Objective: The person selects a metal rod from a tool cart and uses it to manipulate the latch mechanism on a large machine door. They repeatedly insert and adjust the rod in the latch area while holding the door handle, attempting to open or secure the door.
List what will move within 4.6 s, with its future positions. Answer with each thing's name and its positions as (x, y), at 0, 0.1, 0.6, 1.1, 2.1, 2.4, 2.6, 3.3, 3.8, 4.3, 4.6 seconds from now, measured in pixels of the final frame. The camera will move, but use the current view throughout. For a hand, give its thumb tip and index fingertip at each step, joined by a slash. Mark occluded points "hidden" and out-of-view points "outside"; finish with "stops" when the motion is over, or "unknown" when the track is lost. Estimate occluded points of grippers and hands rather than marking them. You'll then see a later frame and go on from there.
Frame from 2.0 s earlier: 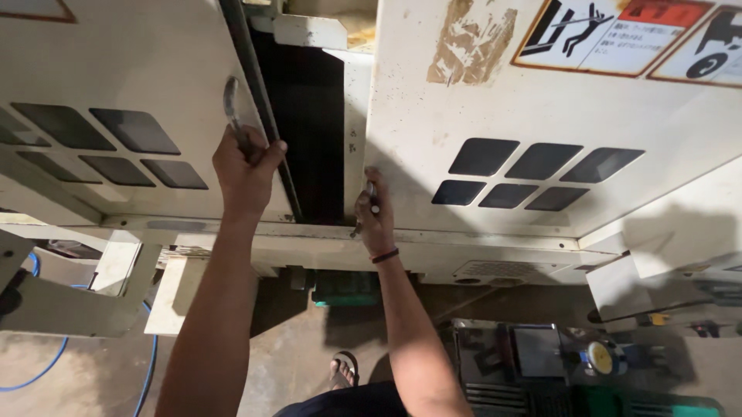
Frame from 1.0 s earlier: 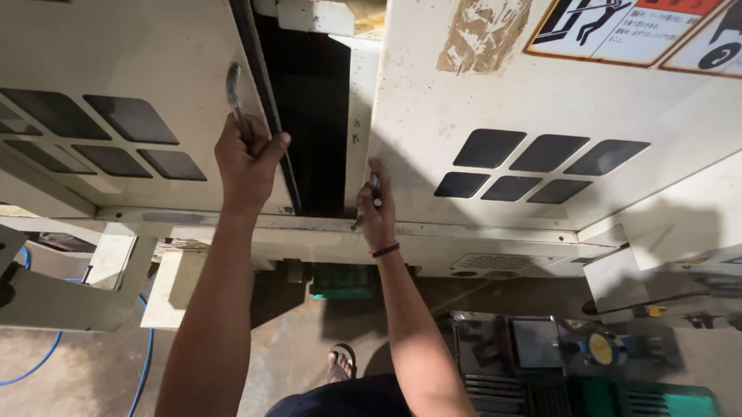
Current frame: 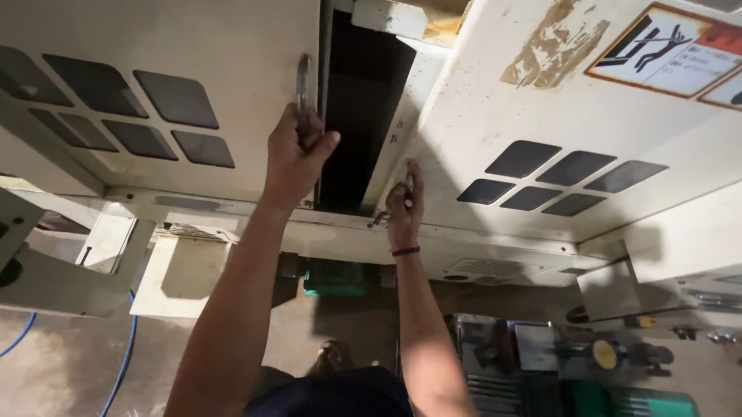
cream sliding machine door with windows and metal handle: (203, 72) (200, 73) (198, 69) (124, 68) (8, 64) (17, 60) (21, 59) (23, 54) (113, 67) (223, 79) (230, 80)
metal rod: (408, 191) (409, 190) (415, 192) (416, 195) (393, 287) (388, 310) (376, 322) (409, 218) (401, 226) stops
left hand: (334, 134)/(314, 131) (333, 136)/(313, 132) (326, 136)/(309, 125) (264, 124)/(243, 118) (156, 105)/(125, 110) (159, 101)/(128, 107) (161, 100)/(131, 111) (156, 86)/(126, 93) (266, 120)/(241, 111) (352, 147)/(342, 130) (360, 148)/(349, 132)
right hand: (397, 187)/(411, 163) (396, 187)/(410, 162) (404, 186)/(422, 164) (404, 190)/(427, 165) (402, 234)/(418, 211) (388, 297)/(386, 293) (380, 295)/(373, 300) (421, 193)/(406, 196) (413, 195)/(400, 201) (407, 197)/(399, 201) (402, 198)/(400, 200)

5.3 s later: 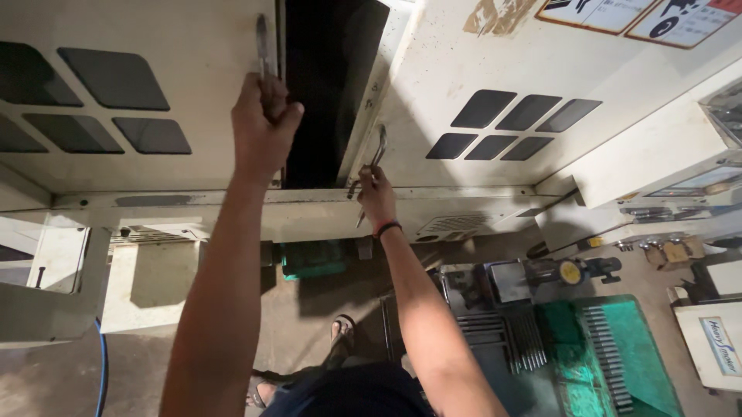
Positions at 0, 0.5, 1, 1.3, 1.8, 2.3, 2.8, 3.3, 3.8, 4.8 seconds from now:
cream sliding machine door with windows and metal handle: (148, 52) (125, 51) (126, 53) (123, 52) (125, 51) stops
left hand: (297, 104)/(279, 94) (278, 98)/(260, 91) (278, 100)/(259, 91) (277, 99)/(258, 91) (278, 101)/(259, 93) stops
right hand: (363, 169)/(360, 168) (353, 172)/(358, 173) (353, 180)/(362, 170) stops

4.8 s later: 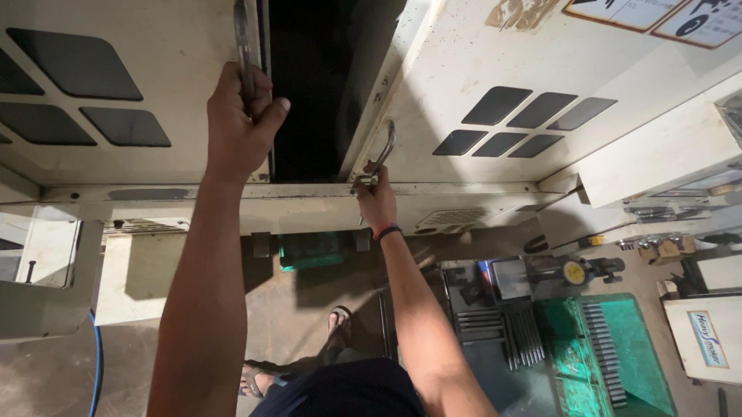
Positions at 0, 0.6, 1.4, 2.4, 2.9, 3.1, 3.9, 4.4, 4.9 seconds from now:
cream sliding machine door with windows and metal handle: (118, 41) (117, 41) (117, 36) (113, 23) (115, 28) (111, 31) (107, 63) (36, 77) outside
metal rod: (363, 203) (362, 204) (364, 201) (363, 183) (364, 182) (363, 182) (367, 201) stops
left hand: (284, 100)/(265, 89) (284, 101)/(265, 90) (287, 99)/(266, 86) (282, 95)/(259, 81) (284, 97)/(261, 84) (283, 100)/(260, 85) (264, 96)/(243, 85) (181, 92)/(151, 89) (83, 88)/(46, 93)

